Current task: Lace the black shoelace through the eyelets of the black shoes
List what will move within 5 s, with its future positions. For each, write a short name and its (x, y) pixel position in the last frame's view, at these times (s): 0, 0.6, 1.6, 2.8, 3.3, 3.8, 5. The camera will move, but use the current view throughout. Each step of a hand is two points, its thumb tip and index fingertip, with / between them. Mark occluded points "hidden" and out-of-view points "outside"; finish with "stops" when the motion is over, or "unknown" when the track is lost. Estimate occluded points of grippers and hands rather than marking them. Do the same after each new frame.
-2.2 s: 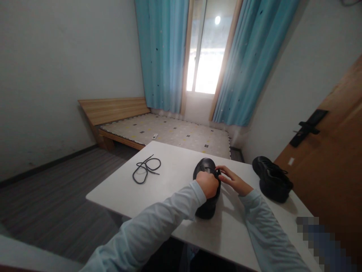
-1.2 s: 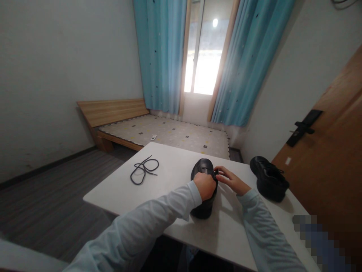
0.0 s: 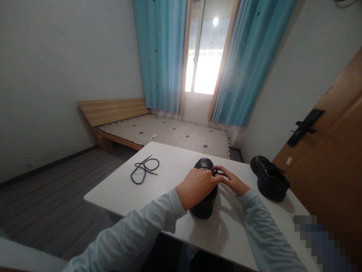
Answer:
black shoe: (204, 199) (204, 196) (204, 193) stops
gray insole: hidden hidden (210, 168) (216, 160) (204, 168) (172, 156) (148, 165)
left hand: (214, 182)/(220, 177) (212, 179)/(215, 176) (215, 150)/(218, 148) (193, 168)/(204, 176) (196, 171)/(198, 162) (165, 159)/(167, 152) (148, 166)/(146, 162)
right hand: (216, 176)/(212, 169) (215, 175)/(211, 168) (215, 177)/(215, 175) (230, 163)/(229, 162) (219, 170)/(216, 166) (217, 172)/(214, 169) (216, 172)/(213, 171)

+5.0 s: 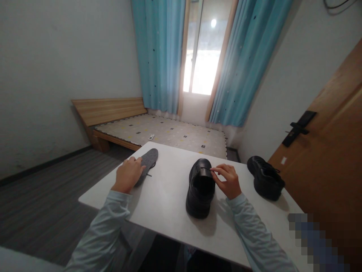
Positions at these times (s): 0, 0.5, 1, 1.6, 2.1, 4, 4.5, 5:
black shoe: (200, 189) (200, 189) (201, 185) (201, 184) (191, 180) (139, 162) stops
left hand: (145, 166)/(142, 162) (197, 188)/(197, 179) (207, 211)/(208, 196) (203, 203)/(205, 195) (188, 194)/(194, 185) (166, 166)/(167, 162) (202, 168)/(204, 166) (199, 173)/(201, 173)
right hand: (213, 172)/(210, 171) (213, 172)/(211, 171) (213, 171)/(210, 171) (214, 171)/(211, 169) (216, 171)/(212, 168) (213, 171)/(210, 172) (220, 168)/(218, 169) (255, 172)/(258, 167)

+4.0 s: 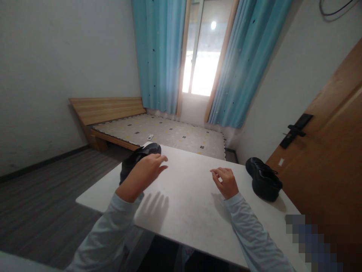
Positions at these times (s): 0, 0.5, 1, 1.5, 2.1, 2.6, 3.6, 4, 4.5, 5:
black shoe: (264, 179) (264, 179) (262, 173) (259, 175) (238, 175) (210, 173) (201, 183) stops
black shoelace: (266, 169) (266, 169) (265, 169) (264, 168) (240, 166) (211, 164) (203, 168) (205, 172) (208, 171) (212, 169)
left hand: (167, 167)/(167, 163) (202, 169)/(204, 168) (198, 174)/(201, 174) (197, 174)/(200, 174) (197, 175)/(201, 175) (196, 170)/(199, 170) (200, 171)/(199, 172) (202, 175)/(204, 165) (206, 175)/(207, 167) (206, 174)/(207, 166)
right hand: (213, 172)/(210, 173) (220, 169)/(218, 170) (254, 173)/(257, 168) (263, 179)/(262, 178) (234, 168)/(231, 165) (201, 178)/(199, 177) (210, 174)/(208, 173) (209, 174)/(213, 177) (211, 171)/(213, 173) (225, 164)/(225, 167)

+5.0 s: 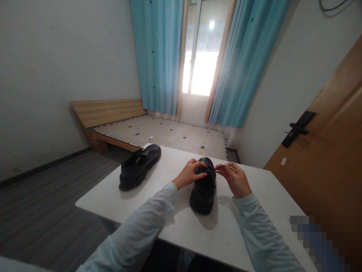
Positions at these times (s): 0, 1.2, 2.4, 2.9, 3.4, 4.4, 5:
right hand: (225, 165)/(226, 168) (211, 175)/(211, 173) (212, 178)/(207, 172) (211, 175)/(207, 174) (209, 173)/(209, 174) (209, 175)/(208, 176) (209, 172)/(212, 173)

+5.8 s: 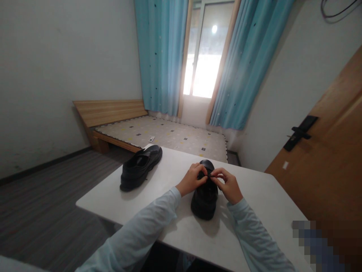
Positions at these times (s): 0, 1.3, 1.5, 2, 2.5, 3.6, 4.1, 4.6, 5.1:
black shoelace: (209, 176) (212, 184) stops
left hand: (206, 178)/(206, 176) (199, 165)/(201, 169) (203, 171)/(205, 170) (207, 181)/(210, 170) stops
right hand: (212, 177)/(212, 177) (221, 170)/(223, 172) (214, 174)/(215, 176) (211, 175)/(214, 176) (212, 173)/(213, 176) (212, 177)/(215, 170) (214, 173)/(216, 174) (216, 169)/(217, 175) (214, 180)/(216, 180)

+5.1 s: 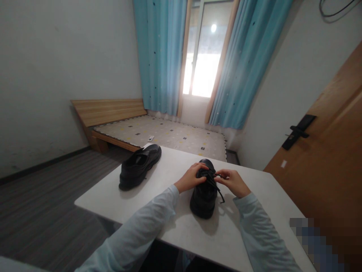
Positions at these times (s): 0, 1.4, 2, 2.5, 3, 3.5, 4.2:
left hand: (205, 180)/(209, 170) (205, 179)/(209, 170) (205, 172)/(204, 168) (205, 173)/(203, 172) (204, 171)/(204, 172) (205, 170)/(205, 170) (206, 173)/(204, 171)
right hand: (214, 179)/(215, 178) (230, 165)/(230, 168) (218, 171)/(220, 167) (211, 180)/(210, 170) stops

